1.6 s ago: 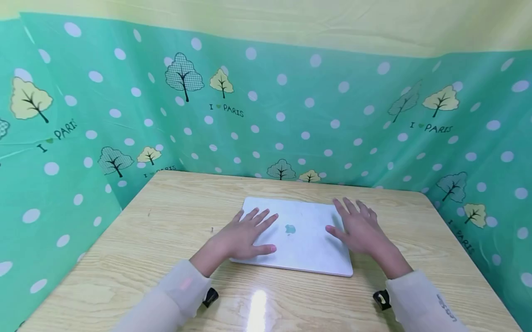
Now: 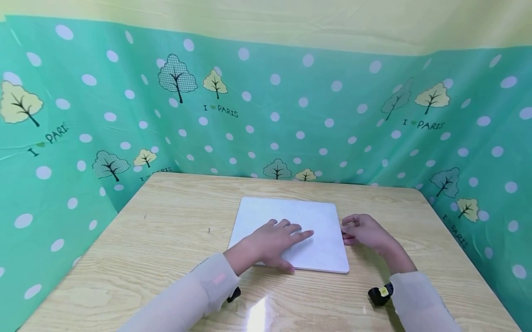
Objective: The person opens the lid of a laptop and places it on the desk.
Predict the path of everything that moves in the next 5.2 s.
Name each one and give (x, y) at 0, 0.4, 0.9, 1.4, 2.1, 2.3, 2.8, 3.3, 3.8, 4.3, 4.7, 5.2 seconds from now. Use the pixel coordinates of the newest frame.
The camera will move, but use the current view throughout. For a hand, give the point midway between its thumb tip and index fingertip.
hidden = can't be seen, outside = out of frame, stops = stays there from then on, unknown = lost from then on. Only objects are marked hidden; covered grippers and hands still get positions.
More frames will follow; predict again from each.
left hand: (302, 255) (302, 259) (299, 263) (297, 266) (293, 265) (292, 264) (290, 260) (291, 262) (294, 257) (295, 251) (297, 250) (297, 247)

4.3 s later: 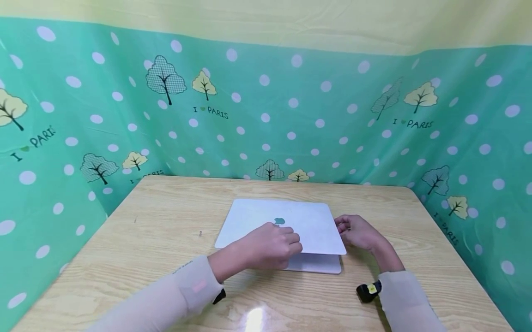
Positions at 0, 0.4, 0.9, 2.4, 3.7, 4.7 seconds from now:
left hand: (285, 253) (288, 252) (288, 249) (287, 234) (286, 216) (288, 201)

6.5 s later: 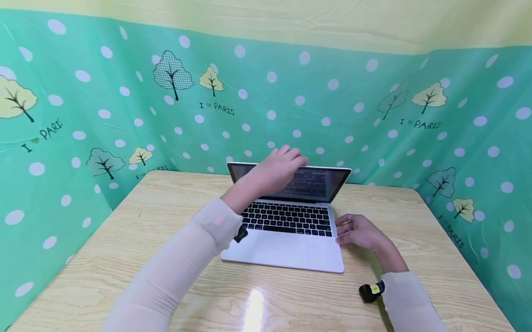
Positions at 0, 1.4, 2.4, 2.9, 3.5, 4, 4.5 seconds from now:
silver laptop: (286, 217) (286, 209) (285, 205) stops
left hand: (298, 166) (297, 147) (294, 139) stops

